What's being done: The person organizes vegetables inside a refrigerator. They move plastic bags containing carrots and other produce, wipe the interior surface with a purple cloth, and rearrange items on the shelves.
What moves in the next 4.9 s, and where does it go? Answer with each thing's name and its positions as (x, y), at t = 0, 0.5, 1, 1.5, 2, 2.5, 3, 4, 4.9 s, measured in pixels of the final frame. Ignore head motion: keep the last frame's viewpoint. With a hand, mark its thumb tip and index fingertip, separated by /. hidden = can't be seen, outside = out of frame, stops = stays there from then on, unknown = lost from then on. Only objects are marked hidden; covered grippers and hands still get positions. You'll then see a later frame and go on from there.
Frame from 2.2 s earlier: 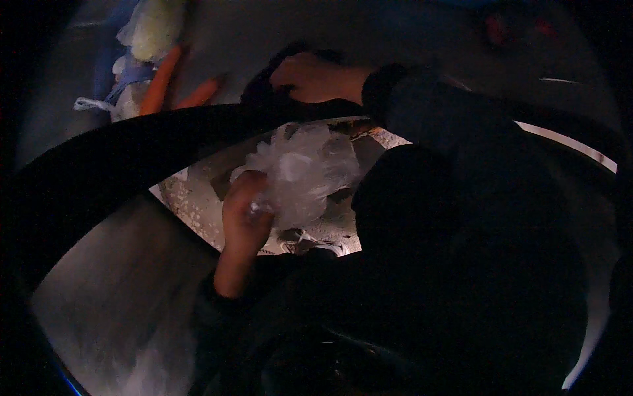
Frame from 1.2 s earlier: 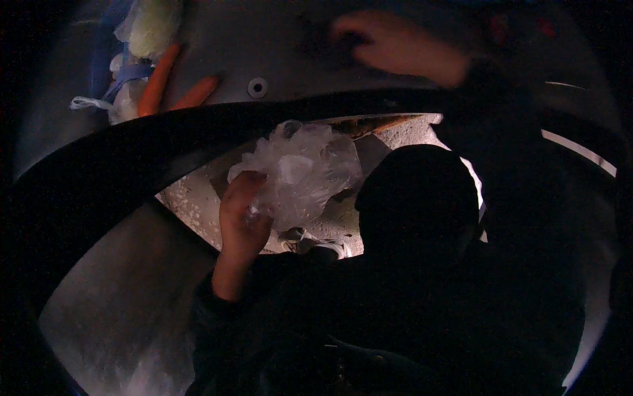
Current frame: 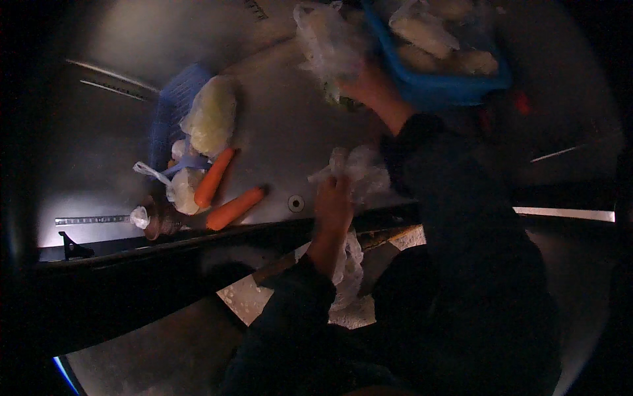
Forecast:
crumpled clear plastic bag: (356, 178) (343, 268) (341, 190) (343, 195) (355, 180) (356, 177) (355, 178) (351, 184) (361, 189)
purple cloth: (396, 153) (396, 153) (396, 153) (396, 153) (396, 153) (396, 153) (396, 153) (359, 42) (336, 7)
clear bag of green and red vegetables: (334, 59) (299, 81) (251, 149) stops
knotted clear bag of pale food: (364, 40) (364, 40) (364, 40) (332, 62) (292, 56) outside (440, 29) (480, 33) (480, 33)
left hand: (346, 196)/(344, 180) (338, 199)/(331, 183) (347, 199)/(343, 183) (344, 202)/(338, 190) (348, 195)/(343, 183) (346, 198)/(343, 179) (345, 197)/(341, 183) (351, 208)/(346, 197) (354, 213)/(351, 196)
right hand: (334, 73)/(341, 55) (271, 87)/(274, 81) (270, 51)/(285, 27) (284, 43)/(290, 38) (359, 17)/(363, 12) outside outside (334, 54)/(346, 43) (332, 22)/(340, 13)

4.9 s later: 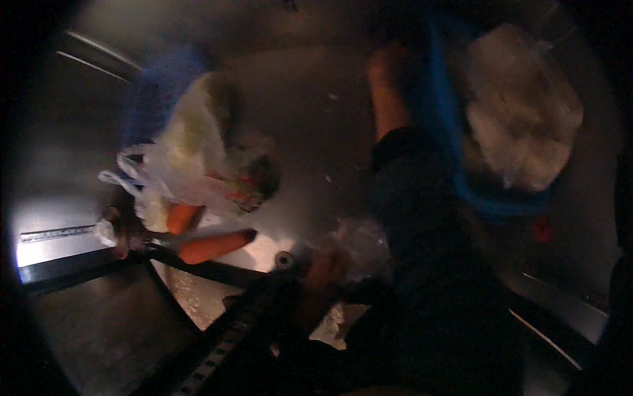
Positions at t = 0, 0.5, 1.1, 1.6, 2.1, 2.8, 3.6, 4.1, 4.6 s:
crumpled clear plastic bag: (356, 247) (362, 249) (365, 250) (366, 249) (362, 250) (343, 324) (336, 338) (332, 337) (330, 338)
purple cloth: (401, 35) (325, 74) (314, 95) (347, 166) (310, 141) (413, 257) (324, 260) (448, 257) (490, 272)
left hand: (343, 270)/(345, 254) (351, 274)/(350, 254) (351, 270)/(347, 254) (351, 262)/(348, 248) (346, 260)/(343, 248) (322, 350)/(334, 339) (307, 360)/(317, 352) (304, 358)/(313, 353) (297, 359)/(304, 351)
right hand: (383, 45)/(395, 37) (321, 52)/(325, 42) (321, 106)/(299, 100) (355, 157)/(336, 146) (321, 162)/(293, 162) (423, 270)/(407, 264) (342, 278)/(325, 268) (459, 272)/(451, 260) (497, 278)/(500, 261)

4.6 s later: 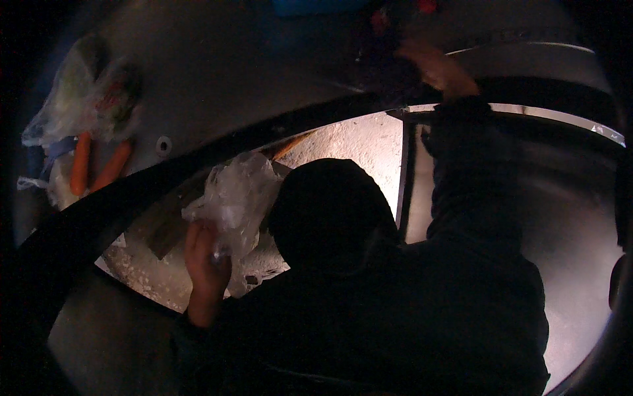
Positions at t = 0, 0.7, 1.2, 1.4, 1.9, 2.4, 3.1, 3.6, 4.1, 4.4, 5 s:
crumpled clear plastic bag: (237, 200) (244, 202) (238, 207) (236, 206) (234, 198) (239, 192) (240, 113) (236, 114) stops
purple cloth: (388, 67) (295, 105) (203, 131) (257, 118) (365, 81) (371, 98) (315, 46) outside outside (213, 19) (174, 92)
left hand: (220, 251)/(214, 229) (231, 253)/(225, 231) (226, 258)/(219, 234) (224, 255)/(218, 232) (224, 250)/(218, 224) (229, 243)/(223, 220) (235, 163)/(230, 135) (235, 141)/(229, 121) (241, 140)/(236, 125) (234, 141)/(228, 127) (240, 140)/(232, 124)
right hand: (395, 61)/(388, 47) (294, 119)/(284, 98) (220, 144)/(199, 147) (279, 127)/(256, 128) (383, 79)/(369, 67) (382, 86)/(384, 79) (305, 11)/(310, 2) outside (180, 6)/(177, 2) (181, 27)/(179, 25) (155, 100)/(144, 97)

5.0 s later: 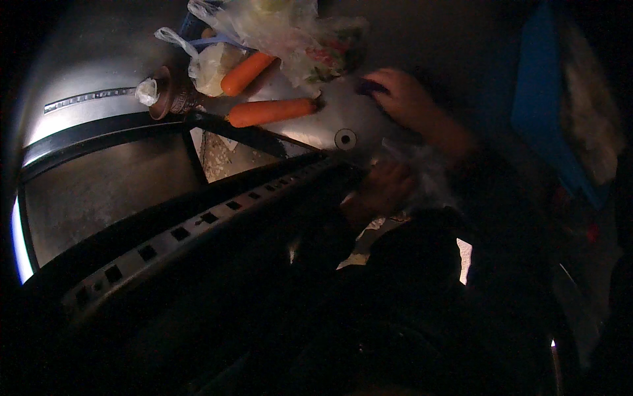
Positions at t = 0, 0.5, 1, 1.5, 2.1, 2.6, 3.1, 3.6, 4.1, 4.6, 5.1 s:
crumpled clear plastic bag: (420, 176) (407, 185) (418, 169) (415, 182) (361, 234) (353, 236) (363, 249) (365, 258) (355, 239) (406, 217) (407, 174)
purple cloth: (386, 89) (368, 88) (483, 148) (515, 245) (515, 230) (488, 198) (488, 198) (490, 196) (493, 194) (559, 173) (535, 161)
cola bottle with red cap and label: (572, 220) (572, 220) (572, 220) (572, 220) (572, 220) (570, 213) (532, 186) (360, 89) (363, 99) stops
left hand: (408, 194)/(414, 179) (404, 196)/(410, 179) (403, 182)/(412, 162) (385, 196)/(393, 173) (328, 244)/(338, 224) (317, 247)/(327, 226) (327, 261)/(337, 247) (333, 272)/(344, 257) (325, 256)/(334, 237) (369, 231)/(386, 211) (389, 179)/(398, 163)
right hand: (373, 95)/(364, 81) (358, 120)/(344, 108) (466, 173)/(462, 158) (525, 250)/(521, 242) (537, 253)/(538, 234) (564, 199)/(583, 218) (561, 197)/(556, 180) (360, 87)/(366, 58) (482, 194)/(510, 179) (550, 158)/(564, 154) (521, 155)/(537, 147)

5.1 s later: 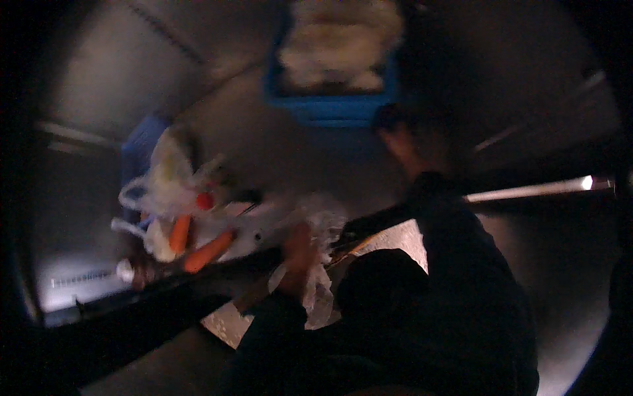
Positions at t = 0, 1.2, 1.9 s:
right hand: (376, 131)/(381, 112) (362, 76)/(373, 61) (396, 115)/(404, 99)

